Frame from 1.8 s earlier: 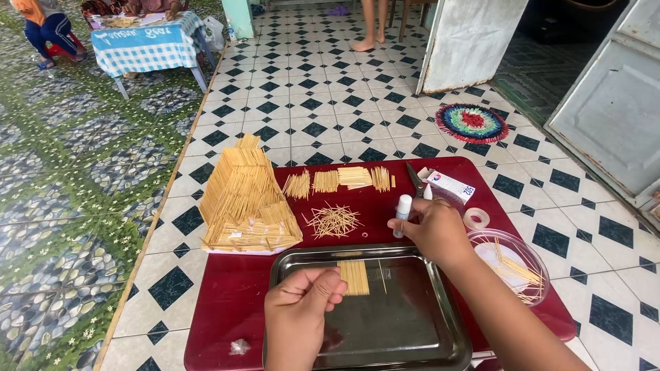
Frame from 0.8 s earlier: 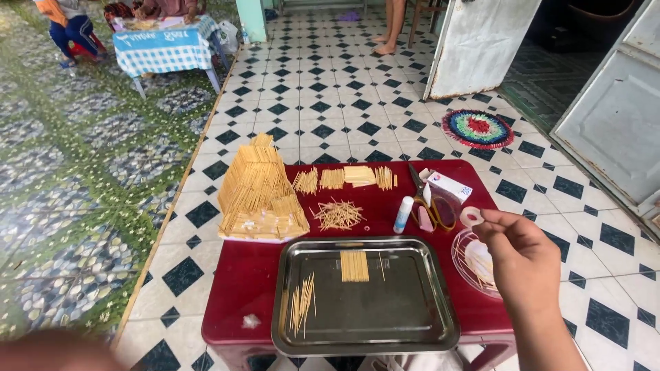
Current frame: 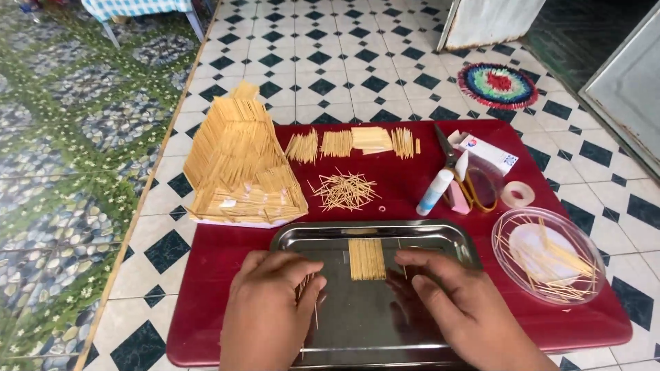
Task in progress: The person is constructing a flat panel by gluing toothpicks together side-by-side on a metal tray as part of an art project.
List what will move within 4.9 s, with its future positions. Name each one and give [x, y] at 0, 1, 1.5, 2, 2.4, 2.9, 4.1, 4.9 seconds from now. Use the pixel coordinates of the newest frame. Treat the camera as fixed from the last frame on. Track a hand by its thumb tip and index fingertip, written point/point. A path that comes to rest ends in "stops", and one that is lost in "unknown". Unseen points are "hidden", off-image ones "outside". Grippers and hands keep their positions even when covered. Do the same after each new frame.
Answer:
left hand: [320, 281]/[320, 267] [315, 264]/[313, 247] [309, 251]/[314, 233] [315, 252]/[323, 237] stops
right hand: [418, 279]/[397, 257] [460, 292]/[451, 261] [452, 246]/[436, 221] [446, 288]/[405, 279] [431, 272]/[413, 232] [459, 234]/[455, 194] unknown

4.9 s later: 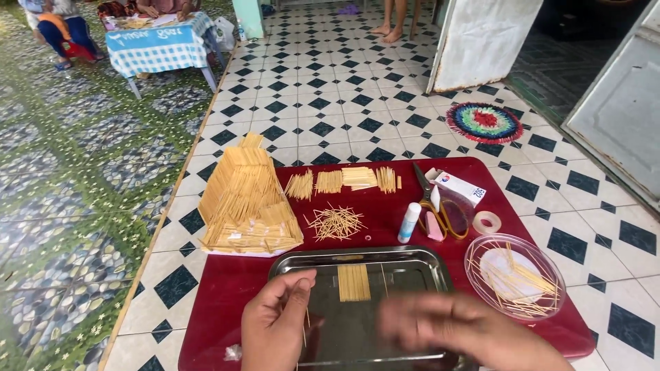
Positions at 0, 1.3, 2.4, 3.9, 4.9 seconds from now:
right hand: [417, 312]/[392, 288] [405, 322]/[379, 300] [417, 293]/[410, 263] [422, 286]/[421, 253] [417, 314]/[394, 294]

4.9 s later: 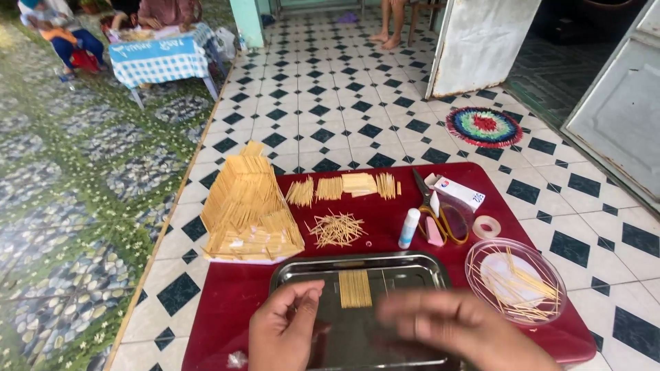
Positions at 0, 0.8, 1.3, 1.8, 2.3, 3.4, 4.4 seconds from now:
right hand: [418, 322]/[395, 302] [409, 328]/[382, 306] [409, 311]/[402, 272] [415, 309]/[391, 279] [414, 326]/[392, 302] [418, 327]/[387, 302] [423, 302]/[411, 270]

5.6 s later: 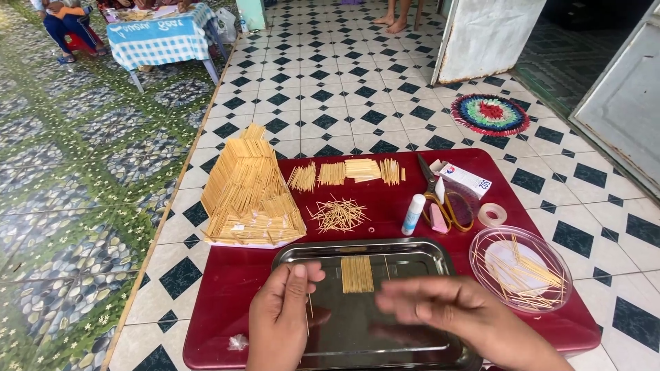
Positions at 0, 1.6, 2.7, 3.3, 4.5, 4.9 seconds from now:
left hand: [301, 269]/[319, 264] [260, 278]/[256, 250] [298, 274]/[303, 249] [295, 277]/[308, 256] [293, 278]/[310, 256] [294, 282]/[315, 262]
right hand: [417, 299]/[387, 274] [426, 285]/[400, 261] [435, 286]/[413, 252] [415, 298]/[398, 262] [380, 302]/[375, 281] [368, 303]/[362, 271]

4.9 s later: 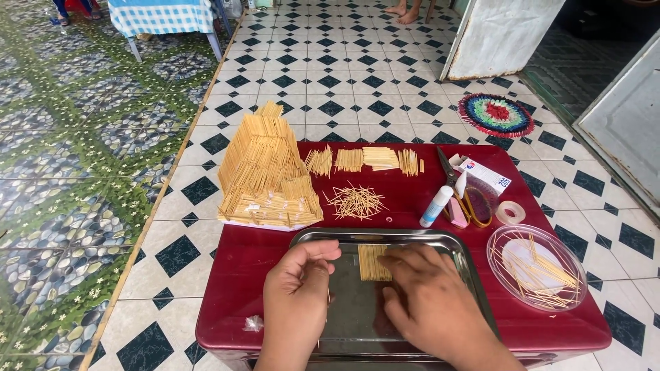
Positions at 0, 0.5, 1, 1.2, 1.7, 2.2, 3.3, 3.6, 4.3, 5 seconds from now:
thin metal blade: [482, 193] [482, 193] [482, 193] [481, 185] [479, 187] [375, 238] [362, 247] [361, 247] [364, 254] [368, 264]
left hand: [317, 267]/[338, 248] [310, 266]/[327, 241] [316, 260]/[333, 243] [313, 259]/[333, 242] [314, 259]/[333, 241] [337, 276]/[355, 266] [344, 281]/[356, 274] stops
right hand: [388, 292]/[381, 260] [408, 286]/[398, 262] [486, 196]/[510, 197] [473, 194]/[505, 206] [496, 188]/[500, 195] [395, 241]/[396, 233] [375, 245]/[379, 241] [376, 247]/[379, 243] [379, 255]/[383, 249] [381, 265]/[386, 262]

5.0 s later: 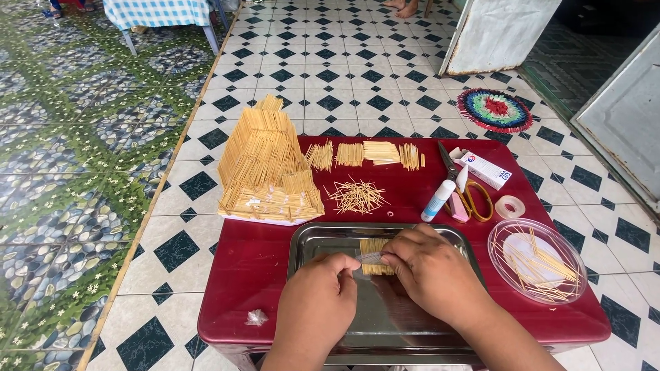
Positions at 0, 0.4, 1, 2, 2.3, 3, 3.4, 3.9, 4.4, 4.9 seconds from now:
thin metal blade: [370, 259] [370, 259] [366, 247] [367, 243] [369, 249] [390, 239] [386, 219] [389, 233] [387, 245] hidden
small pink plastic piece: [458, 207] [458, 207] [458, 207] [458, 207] [458, 207] [458, 207] [458, 207] [467, 207] [438, 212] [395, 245]
left hand: [346, 274]/[359, 268] [347, 274]/[359, 269] [348, 274]/[359, 268] [353, 255]/[354, 241] [380, 256]/[372, 240] [372, 243]/[371, 242] [367, 227]/[368, 225] [369, 235]/[368, 235] [368, 249]/[368, 245] [369, 256]/[368, 254]
right hand: [383, 260]/[388, 256] [383, 259]/[388, 255] [382, 247]/[384, 242] [384, 244]/[385, 239] [381, 250]/[384, 246] [478, 241]/[468, 248] [472, 210]/[489, 213] [475, 216]/[481, 215] [457, 223]/[457, 197] [400, 266]/[390, 227]

